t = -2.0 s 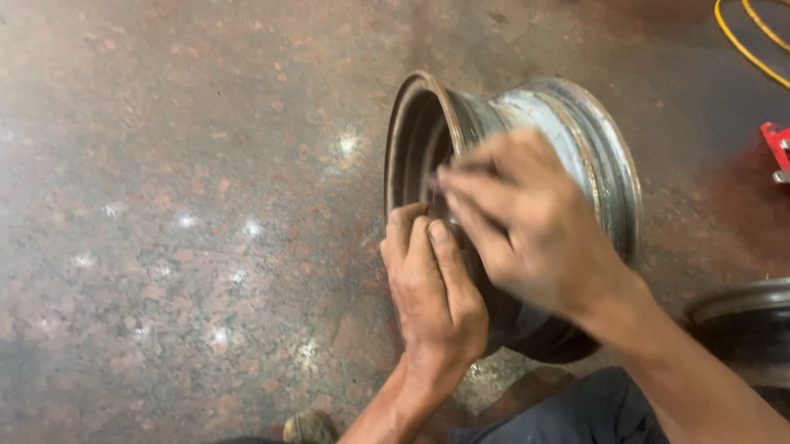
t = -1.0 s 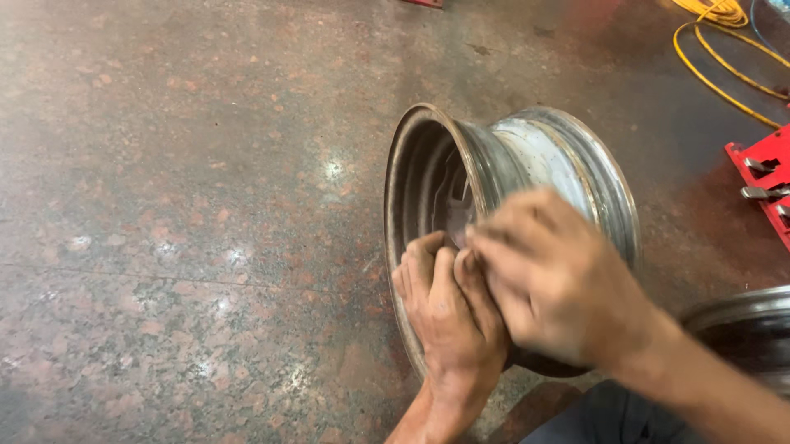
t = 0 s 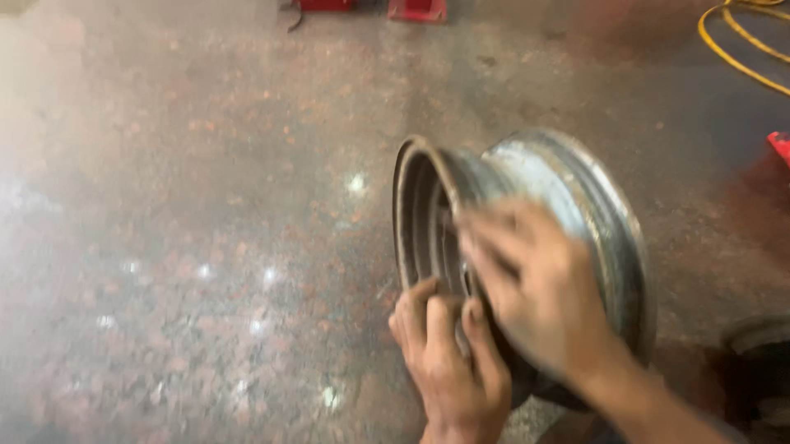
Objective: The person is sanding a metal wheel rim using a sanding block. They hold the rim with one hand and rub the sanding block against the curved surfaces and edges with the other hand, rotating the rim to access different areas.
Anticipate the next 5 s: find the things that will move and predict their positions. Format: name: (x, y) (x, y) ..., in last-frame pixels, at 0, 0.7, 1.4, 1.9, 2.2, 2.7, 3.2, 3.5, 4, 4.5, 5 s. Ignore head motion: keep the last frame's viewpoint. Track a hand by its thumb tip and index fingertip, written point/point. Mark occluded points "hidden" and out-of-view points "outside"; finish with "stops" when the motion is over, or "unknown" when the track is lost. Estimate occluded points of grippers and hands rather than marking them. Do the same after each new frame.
worn steel wheel rim: (521, 265) (557, 274) (594, 308) (597, 293) (593, 298) (595, 298) (583, 291) (594, 299) (596, 313) (578, 307) (560, 264)
maroon sanding block: (452, 218) (477, 219) (539, 279) (500, 222) (527, 269) (531, 289) (475, 193) (503, 227) (486, 164) (584, 439) (484, 370)
left hand: (472, 305)/(465, 302) (494, 361)/(481, 369) (494, 327)/(475, 284) (497, 335)/(482, 285) (499, 344)/(480, 303) (495, 348)/(482, 305) (492, 351)/(477, 309) (504, 376)/(490, 341) (508, 384)/(490, 341) (509, 411)/(478, 374) (453, 363)/(444, 336)
right hand: (465, 234)/(462, 221) (493, 232)/(483, 221) (519, 279)/(527, 244) (496, 231)/(496, 250) (524, 283)/(509, 274) (521, 288)/(508, 275) (475, 200)/(489, 227) (498, 242)/(502, 226) (476, 169)/(493, 199) outside/(595, 419) (461, 382)/(480, 350)

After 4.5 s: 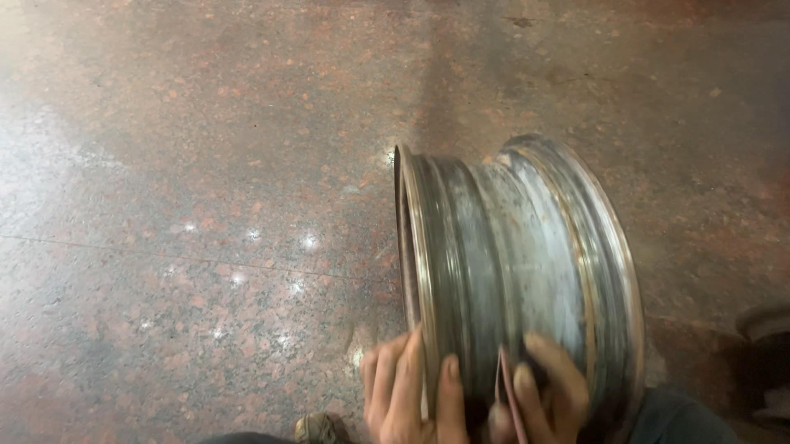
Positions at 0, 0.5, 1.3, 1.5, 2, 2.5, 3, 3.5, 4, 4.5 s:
worn steel wheel rim: (518, 274) (512, 235) (473, 234) (458, 231) (452, 224) (454, 225) (452, 224) (445, 227) (447, 229) (442, 224)
maroon sanding block: (507, 388) (433, 328) (419, 168) (402, 202) (413, 157) (404, 169) (409, 145) (393, 177) (395, 147) (419, 185)
left hand: (446, 362)/(422, 329) (409, 321)/(401, 296) (388, 250)/(390, 218) (384, 244)/(385, 212) (384, 243)/(384, 215) (384, 242)/(384, 216) (381, 254)/(381, 229) (377, 257)/(377, 232) (381, 260)/(381, 231) (387, 252)/(380, 230)
right hand: (507, 398)/(519, 373) (413, 336)/(429, 310) (404, 186)/(411, 178) (398, 205)/(405, 194) (400, 174)/(404, 163) (394, 179)/(398, 157) (397, 161)/(397, 142) (389, 181)/(391, 159) (388, 159)/(396, 162) (420, 194)/(425, 168)

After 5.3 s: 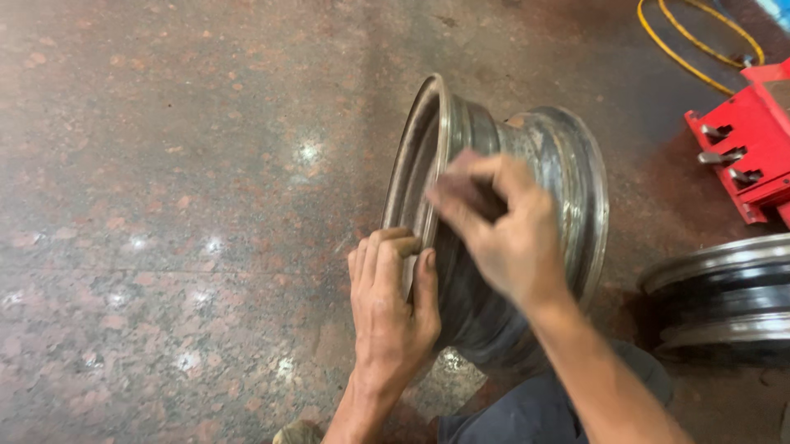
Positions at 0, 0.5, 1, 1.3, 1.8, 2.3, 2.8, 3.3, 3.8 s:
worn steel wheel rim: (496, 224) (497, 228) (499, 214) (498, 213) (503, 214) (501, 213) (505, 210) (506, 200) (502, 194)
maroon sanding block: (459, 176) (469, 172) (470, 170) (477, 137) (461, 179) (475, 148) (479, 140) (472, 184) (476, 128)
left hand: (427, 254)/(416, 244) (415, 248)/(418, 249) (419, 242)/(417, 246) (419, 239)/(418, 243) (425, 234)/(418, 231) (425, 230)/(414, 232) (423, 229)/(413, 228) (440, 237)/(420, 219) (432, 238)/(413, 217)
right hand: (432, 198)/(450, 187) (441, 192)/(461, 192) (442, 202)/(455, 201) (447, 157)/(457, 166) (435, 202)/(446, 205) (446, 163)/(454, 166) (450, 167)/(459, 174) (441, 191)/(453, 193) (444, 158)/(458, 169)

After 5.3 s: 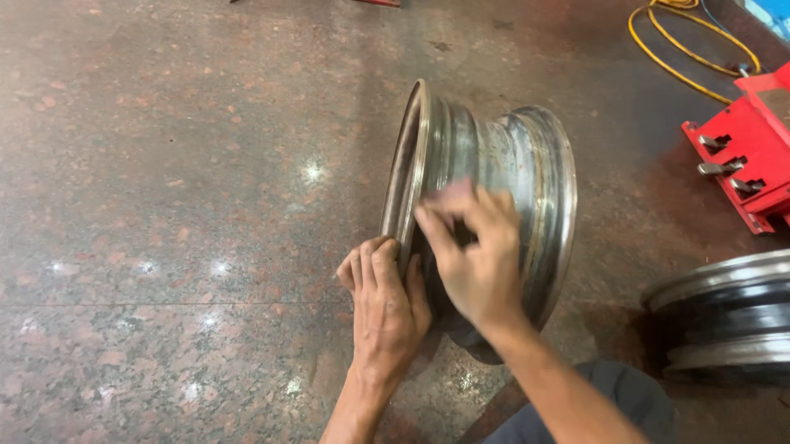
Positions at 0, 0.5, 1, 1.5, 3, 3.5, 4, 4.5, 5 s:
worn steel wheel rim: (479, 220) (476, 222) (467, 220) (462, 214) (470, 212) (474, 215) (480, 205) (472, 204) (470, 213)
maroon sanding block: (449, 195) (469, 222) (442, 106) (469, 140) (437, 163) (446, 178) (446, 172) (443, 238) (441, 206)
left hand: (413, 260)/(397, 238) (424, 290)/(403, 243) (427, 294)/(409, 246) (425, 295)/(403, 251) (426, 301)/(404, 258) (427, 296)/(404, 255) (432, 299)/(415, 252) (430, 280)/(415, 231) (429, 272)/(410, 227)
right hand: (421, 205)/(430, 213) (444, 235)/(478, 190) (423, 119)/(447, 137) (440, 137)/(458, 149) (435, 183)/(431, 169) (441, 182)/(439, 166) (443, 189)/(439, 175) (427, 265)/(432, 231) (442, 240)/(437, 210)

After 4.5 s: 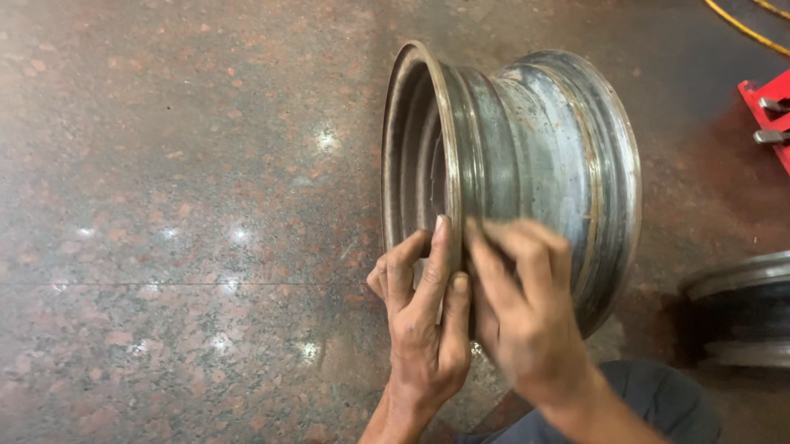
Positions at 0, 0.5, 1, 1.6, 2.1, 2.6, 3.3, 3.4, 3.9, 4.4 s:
worn steel wheel rim: (511, 191) (508, 201) (515, 200) (515, 198) (517, 165) (511, 164) (513, 162) (514, 164) stops
maroon sanding block: (475, 231) (474, 193) hidden hidden hidden hidden hidden hidden hidden hidden
left hand: (458, 277)/(443, 222) (457, 269)/(437, 217) (461, 290)/(446, 242) (453, 233)/(440, 182) (456, 120)/(439, 75) (452, 88)/(434, 56) (453, 109)/(437, 74) (455, 112)/(439, 74) (457, 127)/(443, 84) (450, 144)/(437, 99)
right hand: (455, 261)/(462, 222) (474, 233)/(469, 197) (484, 248)/(472, 185) (465, 273)/(459, 209) (471, 229)/(458, 172) (471, 213)/(463, 167) (466, 104)/(468, 70) (469, 109)/(468, 73) (472, 133)/(469, 95) (468, 161)/(459, 126)

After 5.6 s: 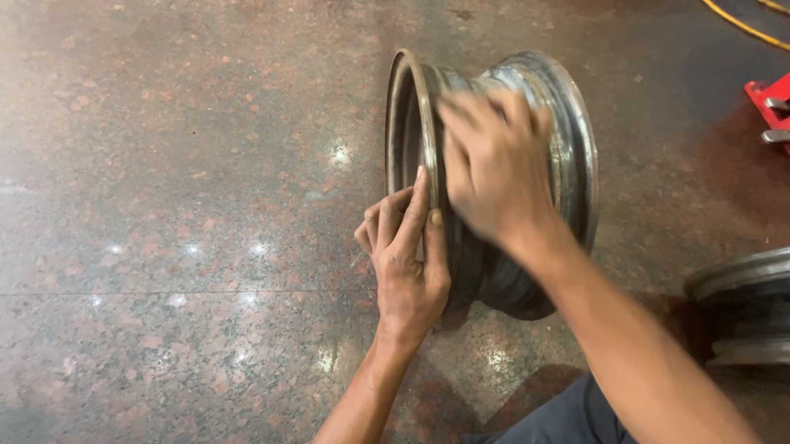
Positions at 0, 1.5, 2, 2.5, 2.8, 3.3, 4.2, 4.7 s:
worn steel wheel rim: (490, 185) (490, 198) (485, 201) (492, 217) (486, 204) (488, 192) (482, 200) (478, 187)
maroon sanding block: hidden hidden (500, 171) (618, 228) (577, 190) (502, 226) (498, 234) (501, 195)
left hand: (435, 218)/(422, 173) (438, 239)/(422, 199) (429, 274)/(413, 229) (440, 253)/(401, 197) (443, 225)/(410, 167) (446, 211)/(410, 160) (442, 211)/(406, 161) (438, 219)/(409, 166)
right hand: (453, 133)/(446, 105) (443, 138)/(439, 112) (487, 198)/(498, 150) (591, 224)/(617, 212) (565, 195)/(578, 176) (494, 231)/(503, 207) (496, 240)/(499, 218) (497, 210)/(501, 193)

